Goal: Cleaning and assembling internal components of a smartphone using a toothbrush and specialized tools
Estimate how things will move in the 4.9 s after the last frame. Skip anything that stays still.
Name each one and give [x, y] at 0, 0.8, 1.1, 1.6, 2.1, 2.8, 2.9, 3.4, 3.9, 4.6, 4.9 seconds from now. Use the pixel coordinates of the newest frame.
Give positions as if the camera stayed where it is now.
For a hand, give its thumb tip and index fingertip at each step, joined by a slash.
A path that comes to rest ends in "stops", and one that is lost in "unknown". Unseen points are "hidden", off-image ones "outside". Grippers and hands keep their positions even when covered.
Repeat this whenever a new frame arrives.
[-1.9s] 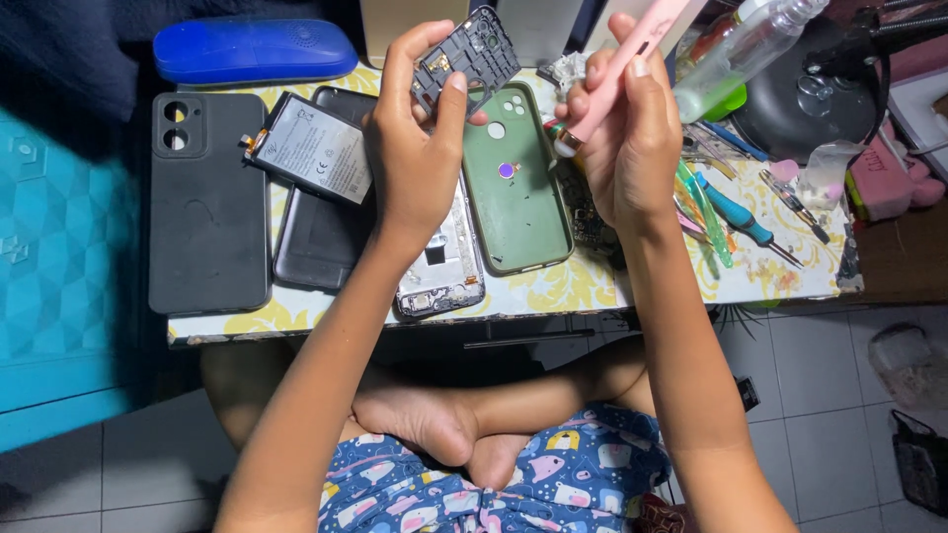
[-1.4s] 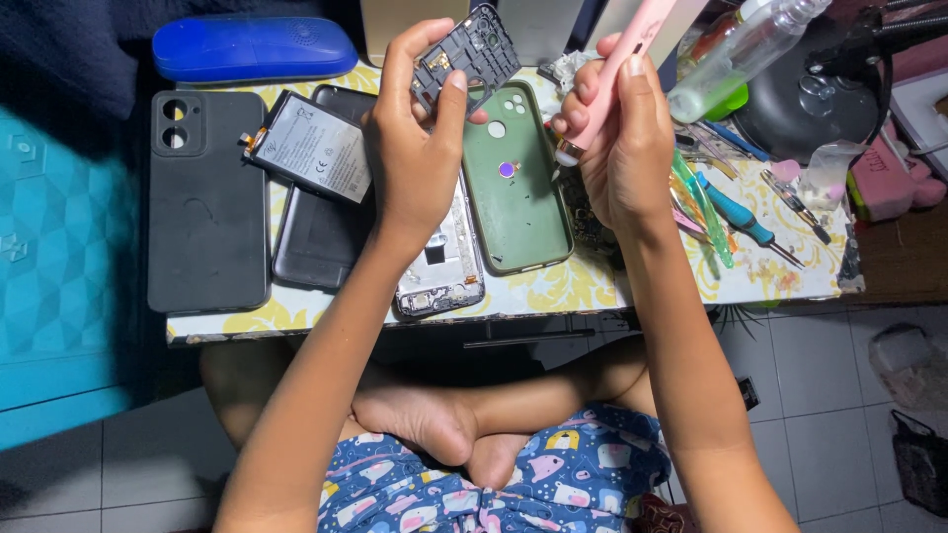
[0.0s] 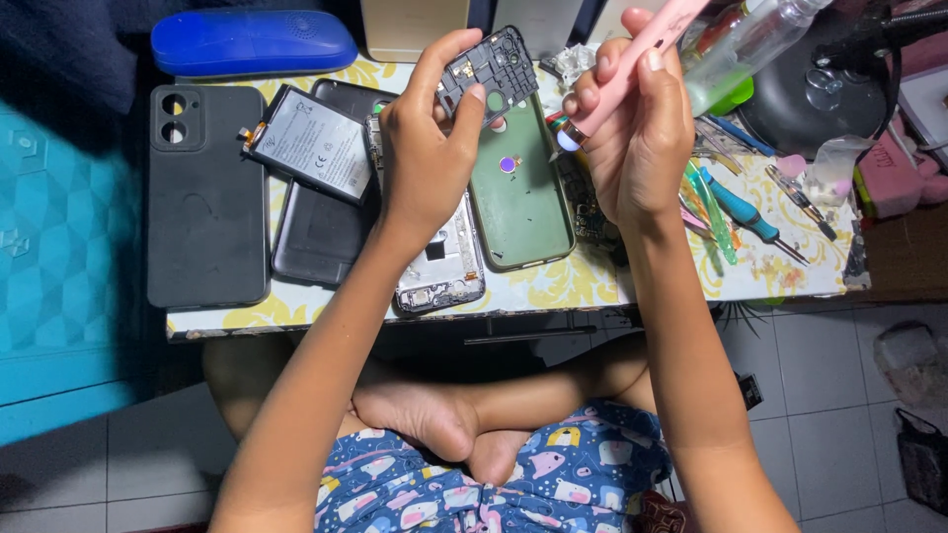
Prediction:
black plastic phone motherboard cover: [489, 77] [486, 77] [486, 77] [486, 76] [487, 77] [485, 76] [485, 77] [486, 78] [491, 81] [498, 89] [505, 98]
pink pen-shaped electric tool: [630, 68] [629, 66] [628, 68] [629, 69] [630, 67] [624, 70] [623, 71] [620, 76] [654, 64] [710, 132] [681, 133]
left hand: [475, 91]/[480, 42] [472, 90]/[477, 40] [471, 93]/[477, 42] [471, 91]/[477, 41] [473, 92]/[479, 43] [470, 92]/[476, 41] [470, 91]/[476, 41] [469, 94]/[475, 42] [478, 93]/[485, 42] [485, 99]/[485, 45] [495, 107]/[496, 67]
right hand: [648, 54]/[629, 22] [665, 51]/[628, 12] [644, 64]/[626, 25] [650, 56]/[630, 20] [663, 50]/[627, 8] [643, 52]/[624, 17] [643, 51]/[623, 24] [639, 53]/[616, 34] [664, 47]/[644, 12] [649, 65]/[662, 84] [599, 83]/[627, 94]

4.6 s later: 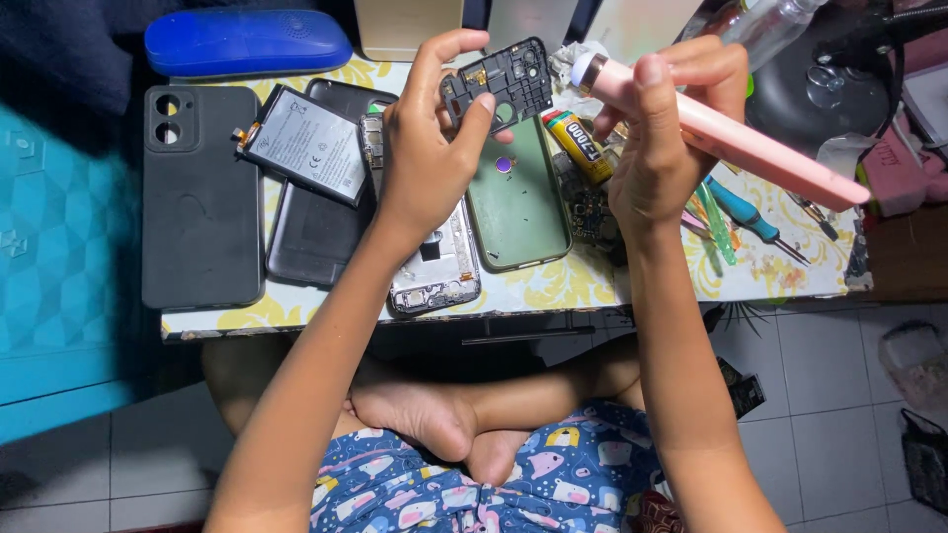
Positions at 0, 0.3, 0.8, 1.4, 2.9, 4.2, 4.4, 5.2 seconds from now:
black plastic phone motherboard cover: [499, 87] [506, 97] [511, 106] [515, 108] [514, 106] [506, 134] [506, 134] [518, 121]
pink pen-shaped electric tool: [714, 130] [684, 131] [672, 131] [687, 130] [677, 133] [663, 137] [662, 136] [681, 134]
left hand: [486, 97]/[487, 43] [496, 106]/[497, 65] [502, 113]/[507, 76] [505, 116]/[508, 76] [505, 116]/[508, 74] [513, 138]/[527, 98] [512, 140]/[526, 98] [517, 131]/[521, 89]
right hand: [652, 63]/[666, 81] [601, 81]/[629, 92] [581, 89]/[614, 98] [609, 78]/[634, 95] [591, 86]/[618, 100] [565, 102]/[595, 108] [563, 101]/[594, 109] [593, 88]/[619, 101]

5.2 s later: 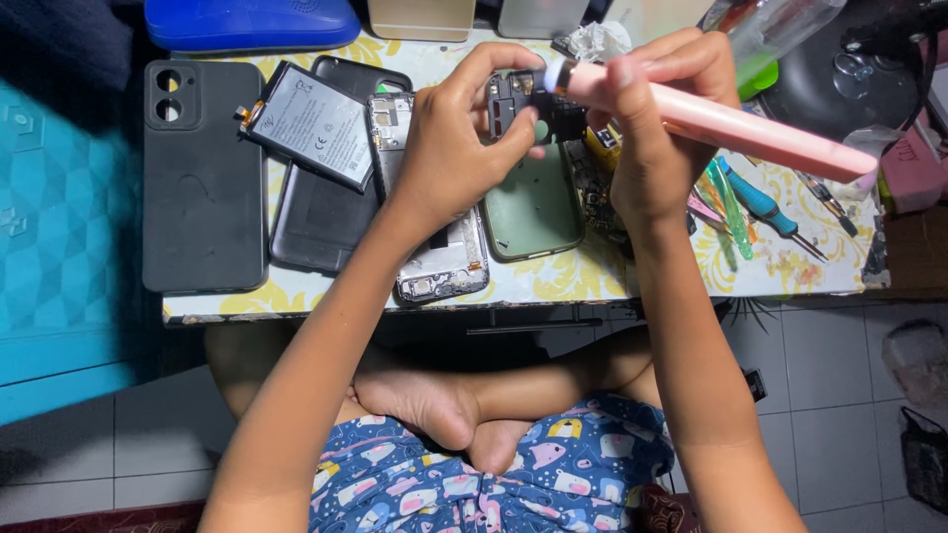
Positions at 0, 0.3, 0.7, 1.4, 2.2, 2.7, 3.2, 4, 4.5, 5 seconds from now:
pink pen-shaped electric tool: [708, 120] [703, 119] [702, 119] [719, 119] [712, 117] [717, 118] [715, 118] [768, 120] [745, 113] [754, 118]
left hand: [531, 114]/[538, 70] [532, 108]/[530, 60] [530, 108]/[531, 61] [531, 106]/[529, 58] [531, 105]/[528, 59] [532, 106]/[528, 60] [531, 105]/[527, 59] [489, 76]/[524, 49] [497, 80]/[535, 54] [496, 81]/[533, 57]
right hand: [616, 68]/[642, 84] [610, 68]/[638, 87] [606, 70]/[634, 88] [633, 59]/[658, 82] [615, 61]/[645, 84] [621, 61]/[650, 86] [622, 61]/[651, 85] [732, 37]/[714, 73] [668, 41]/[683, 75] [686, 40]/[696, 76]

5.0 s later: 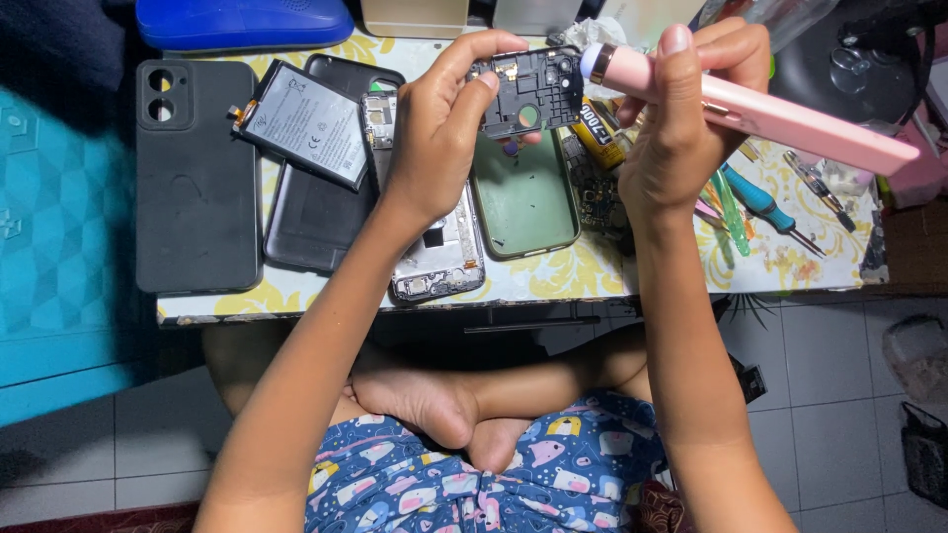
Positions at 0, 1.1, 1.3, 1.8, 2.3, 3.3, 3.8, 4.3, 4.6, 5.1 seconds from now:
pink pen-shaped electric tool: [748, 111] [738, 110] [737, 112] [744, 113] [739, 112] [736, 115] [739, 114] [729, 115] [719, 113] [733, 117]
right hand: [679, 33]/[690, 69] [665, 36]/[677, 70] [665, 38]/[678, 70] [669, 35]/[677, 73] [675, 36]/[684, 73] [662, 39]/[674, 75] [668, 38]/[678, 72] [636, 65]/[656, 93] [615, 67]/[637, 98] [649, 54]/[662, 85]

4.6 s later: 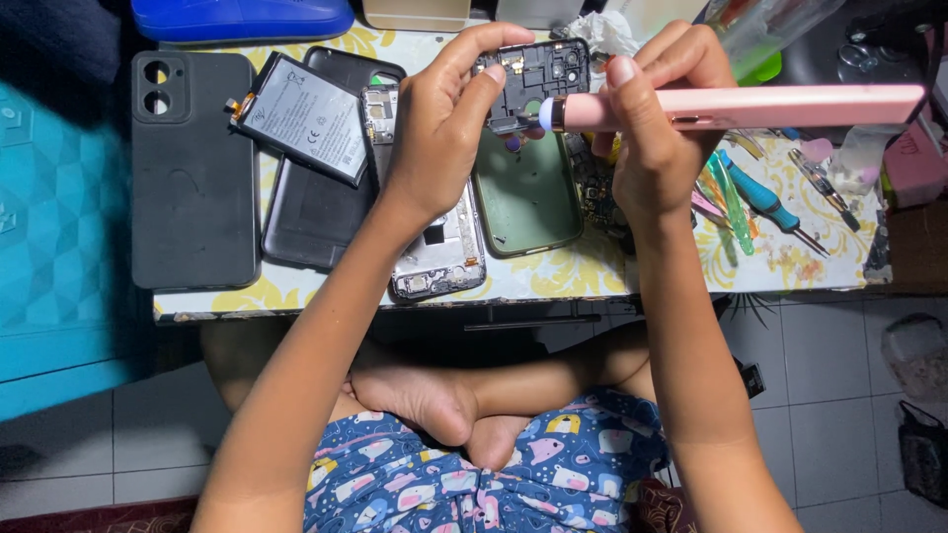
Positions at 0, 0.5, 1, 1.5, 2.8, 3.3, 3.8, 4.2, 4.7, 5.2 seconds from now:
black plastic phone motherboard cover: [536, 84] [537, 86] [537, 92] [537, 92] [536, 94] [537, 96] [532, 76] [548, 68] [486, 30] [486, 29]
pink pen-shaped electric tool: [730, 108] [744, 113] [726, 114] [726, 111] [721, 109] [724, 111] [689, 129] [582, 125] [714, 32] outside
left hand: [497, 71]/[531, 44] [498, 71]/[532, 43] [504, 76]/[539, 47] [504, 75]/[539, 49] [505, 76]/[540, 49] [506, 75]/[540, 49] [488, 68]/[516, 51] [520, 63]/[539, 70] [443, 29]/[478, 22] [443, 31]/[474, 17]
right hand: [624, 60]/[646, 93] [659, 47]/[671, 79] [630, 52]/[651, 83] [635, 48]/[654, 78] [631, 49]/[654, 74] [640, 45]/[658, 77] [654, 63]/[683, 42] [557, 84]/[582, 49] [677, 29]/[733, 1] [748, 19]/outside

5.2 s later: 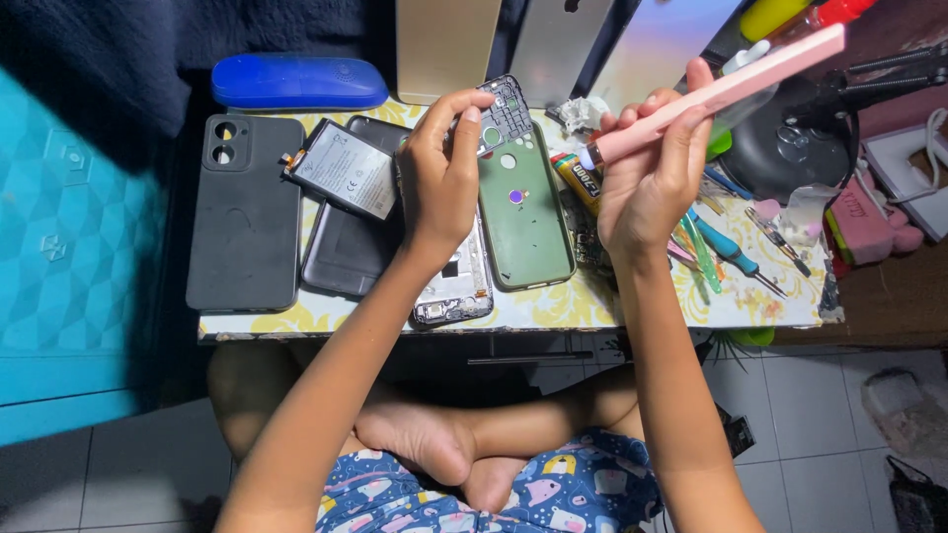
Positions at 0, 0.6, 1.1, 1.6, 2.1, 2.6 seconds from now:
black plastic phone motherboard cover: [501, 113] [498, 113] [500, 113] [503, 128] [524, 153] [505, 136]
pink pen-shaped electric tool: [711, 98] [686, 92] [680, 92] [681, 136] [703, 183] [698, 174]
left hand: [469, 113]/[491, 104] [466, 112]/[489, 105] [470, 117]/[493, 105] [484, 129]/[476, 84] [516, 124]/[502, 118] [490, 120]/[484, 107]
right hand: [697, 113]/[698, 70] [670, 109]/[697, 62] [660, 110]/[699, 57] [701, 171]/[703, 132] [723, 206]/[720, 180] [682, 211]/[679, 190]

